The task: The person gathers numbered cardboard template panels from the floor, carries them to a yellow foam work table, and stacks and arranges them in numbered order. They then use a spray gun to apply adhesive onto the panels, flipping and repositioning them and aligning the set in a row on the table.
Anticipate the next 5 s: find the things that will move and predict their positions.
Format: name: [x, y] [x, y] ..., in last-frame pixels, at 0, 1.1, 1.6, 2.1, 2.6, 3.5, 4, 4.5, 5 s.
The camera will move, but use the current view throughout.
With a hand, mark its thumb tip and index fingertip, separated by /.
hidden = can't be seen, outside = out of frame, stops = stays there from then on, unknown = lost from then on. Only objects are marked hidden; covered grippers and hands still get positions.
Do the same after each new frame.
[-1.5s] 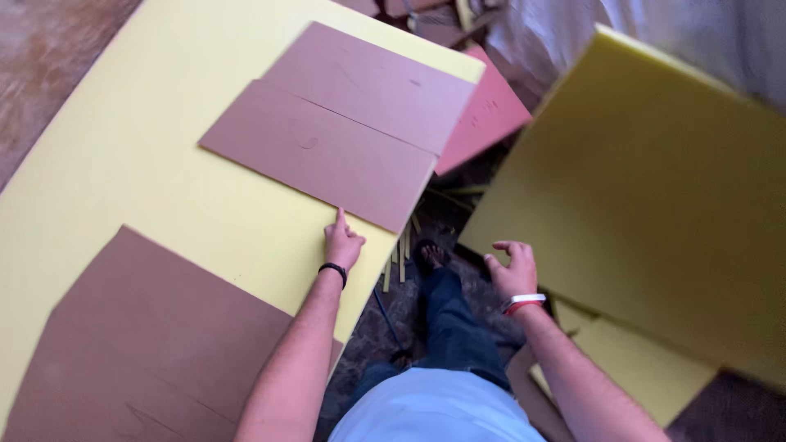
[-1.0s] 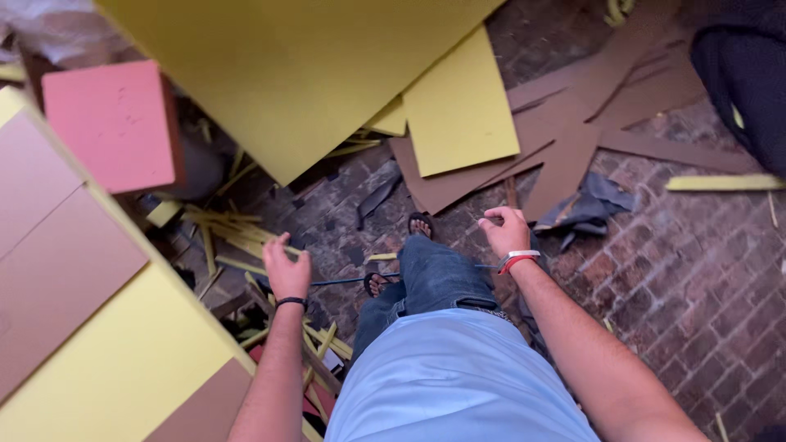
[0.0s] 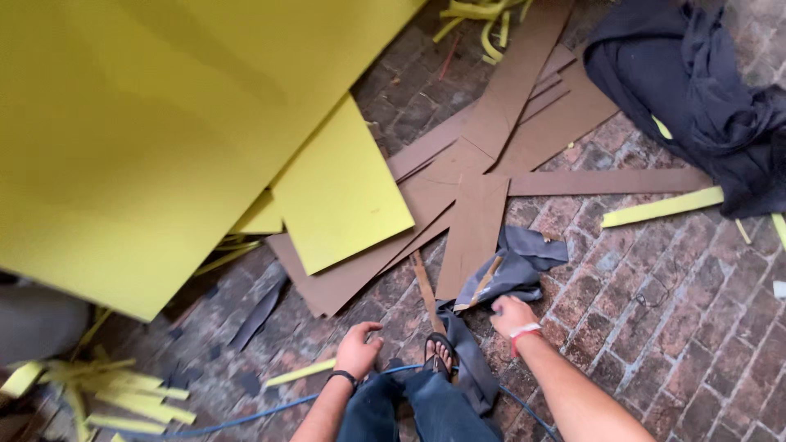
cardboard panel marked 5: [473, 239] [500, 220] [380, 269] [215, 396] outside outside outside outside outside
left hand: [378, 339]/[377, 325] [389, 285]/[387, 277] [362, 362]/[353, 342] outside outside outside outside outside outside
right hand: [492, 317]/[496, 308] [479, 245]/[482, 245] [434, 269]/[434, 263] [228, 294]/[236, 290] outside outside outside outside outside

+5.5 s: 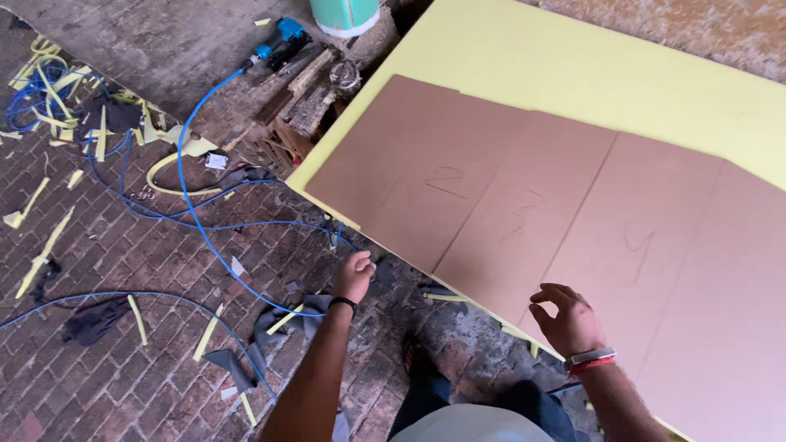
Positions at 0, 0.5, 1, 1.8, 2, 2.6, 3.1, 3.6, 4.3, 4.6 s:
metal spray gun: [340, 83] [340, 83] [340, 83] [340, 83] [340, 83] [334, 85] [337, 83] [427, 102] [459, 159] [406, 217]
blue spray gun air hose: [264, 225] [264, 225] [264, 225] [264, 225] [264, 225] [264, 225] [274, 222] [360, 269] [347, 284] [328, 308]
left hand: [376, 262]/[370, 250] [353, 214]/[333, 183] [341, 179]/[336, 179] [351, 137]/[349, 103] [367, 135]/[364, 88] [349, 113]/[355, 73] [344, 89]/[353, 24] [330, 283]/[330, 288] [307, 250]/[305, 247] [304, 276]/[305, 266]
right hand: [534, 306]/[536, 299] [463, 248]/[465, 242] [391, 188]/[404, 178] [439, 233]/[458, 222] [423, 236]/[443, 230] [372, 220]/[379, 215] [337, 160]/[370, 149] [415, 140]/[419, 146] [439, 201]/[445, 200] [388, 261]/[397, 260]

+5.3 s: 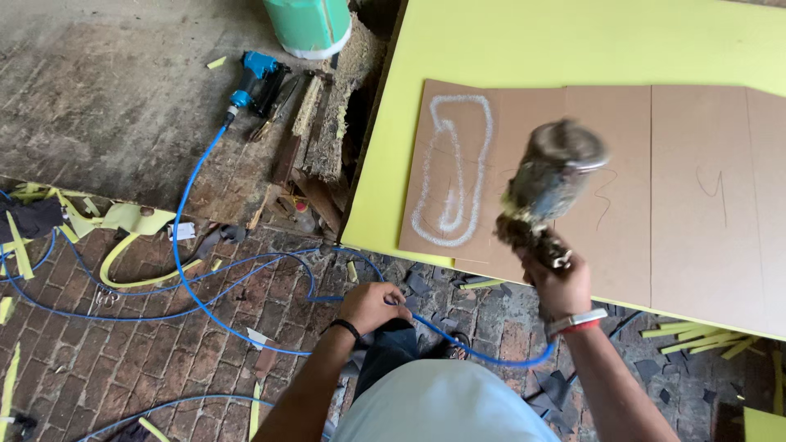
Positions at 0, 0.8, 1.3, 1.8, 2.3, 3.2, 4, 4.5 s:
metal spray gun: [540, 196] [493, 177] [357, 121] [361, 126] [359, 118] [356, 120] [317, 118] [314, 122]
blue spray gun air hose: [454, 343] [393, 338] [329, 276] [329, 274] [342, 272] [348, 283] [309, 281] [304, 290]
green foam container: [308, 25] [308, 25] [308, 25] [308, 25] [308, 25] [308, 25] [294, 12] [271, 6]
wooden-handled hammer: [301, 123] [301, 123] [301, 123] [301, 123] [303, 106] [245, 99] [227, 118] [215, 129]
blue pneumatic staple gun: [255, 81] [255, 81] [255, 81] [255, 81] [255, 81] [230, 70] [221, 74] [221, 74]
large metal scissors: [276, 108] [276, 108] [276, 108] [276, 108] [276, 108] [224, 107] [216, 108] [216, 108]
left hand: [410, 316]/[400, 302] [421, 282]/[435, 249] [358, 181]/[361, 180] [360, 189]/[361, 187] [331, 150]/[320, 141] [244, 144]/[249, 125] [310, 57]/[310, 41] [301, 87]/[294, 60]
right hand: [521, 251]/[536, 225] [461, 222]/[465, 219] [402, 206]/[414, 201] [388, 198]/[401, 193] [354, 183]/[360, 176] [356, 192]/[362, 183] [310, 181]/[324, 186] [302, 181]/[327, 187]

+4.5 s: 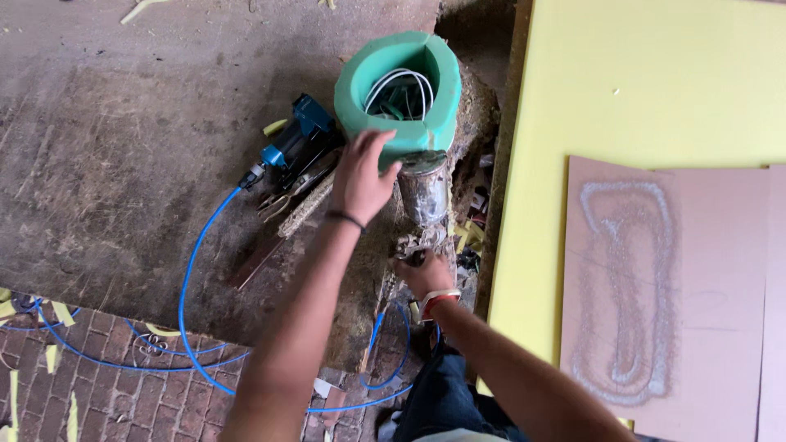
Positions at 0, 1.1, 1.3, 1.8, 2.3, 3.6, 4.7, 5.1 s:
cardboard panel marked 1: [620, 285] [601, 272] [609, 281] [686, 363] [674, 327] [546, 276] [559, 288] [561, 288]
blue spray gun air hose: [387, 368] [394, 403] stops
left hand: [399, 163]/[392, 130] [516, 372]/[511, 345] [509, 378]/[492, 342] outside/[663, 439] outside [462, 364]/[457, 345] [484, 379]/[492, 331] [482, 384]/[489, 334]
right hand: [392, 265]/[417, 264] [625, 359]/[615, 359] [628, 367]/[619, 358] [627, 380]/[610, 378] [523, 240]/[505, 235] [579, 252]/[583, 241] [575, 258]/[576, 251] [574, 261]/[583, 249]

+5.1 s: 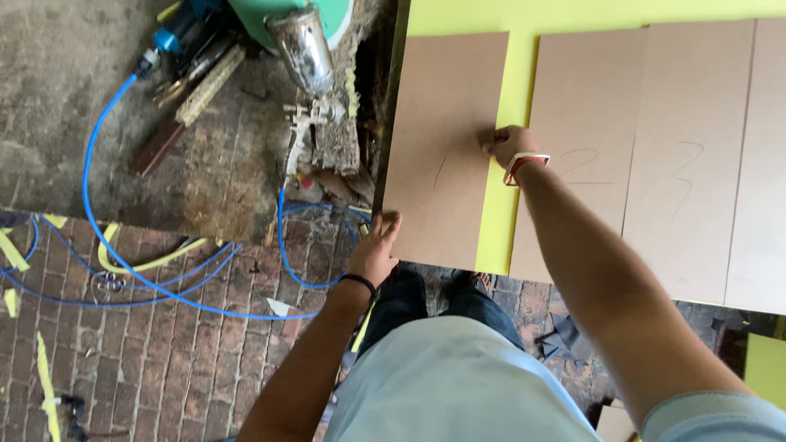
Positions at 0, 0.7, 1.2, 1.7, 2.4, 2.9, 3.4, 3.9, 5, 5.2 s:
cardboard panel marked 2: [581, 160] [581, 160] [581, 160] [581, 160] [583, 165] [630, 151] [632, 160] [540, 152] [563, 158] [563, 158]
metal spray gun: [307, 92] [307, 92] [307, 92] [307, 92] [307, 92] [307, 92] [307, 92] [307, 92] [555, 99] [658, 92]
blue spray gun air hose: [290, 270] [290, 270] [290, 270] [290, 270] [290, 270] [290, 270] [290, 270] [290, 270] [451, 259] [491, 256]
left hand: [394, 263]/[398, 215] [411, 227]/[402, 186] [462, 212]/[470, 152] [456, 206]/[464, 150] [478, 201]/[481, 183] [569, 228]/[574, 206] [506, 230]/[507, 222] [405, 210]/[405, 200] [465, 198]/[466, 166] [455, 273]/[441, 276]
right hand: [482, 146]/[493, 137] [482, 148]/[506, 122] [573, 267]/[583, 253] [553, 266]/[566, 238] [590, 268]/[600, 247] [615, 225]/[612, 204] [658, 217]/[658, 197] [566, 211]/[577, 203] [485, 141]/[522, 125] [579, 141]/[596, 126]

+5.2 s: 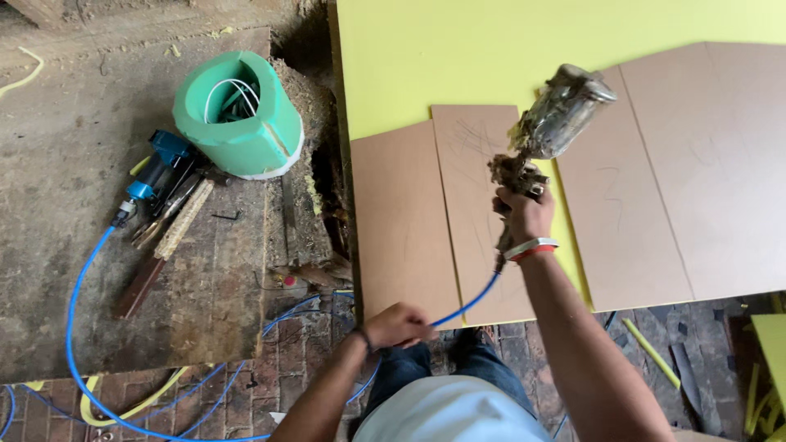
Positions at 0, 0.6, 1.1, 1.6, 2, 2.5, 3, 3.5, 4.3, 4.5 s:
metal spray gun: [540, 145] [584, 111] [612, 240] [626, 187] [616, 201] [582, 232] [371, 211] [275, 206] [274, 217] [274, 217]
blue spray gun air hose: [461, 311] [500, 311] [533, 389] [564, 364] [569, 382] [506, 391] [331, 332] [338, 348] [310, 372] [310, 372]
left hand: [436, 335]/[424, 341] [434, 324]/[424, 324] [490, 371]/[476, 352] [480, 353]/[466, 339] [491, 364]/[480, 349] [478, 378]/[467, 359] [372, 280]/[369, 270] [294, 261]/[297, 250] [447, 300]/[449, 293] [504, 320]/[496, 314]
right hand: [503, 191]/[512, 177] [540, 154]/[544, 153] [581, 282]/[577, 269] [581, 238]/[588, 208] [581, 248]/[584, 217] [562, 277]/[558, 264] [375, 284]/[379, 240] [443, 276]/[444, 267] [554, 280]/[553, 276] [538, 274]/[530, 274]

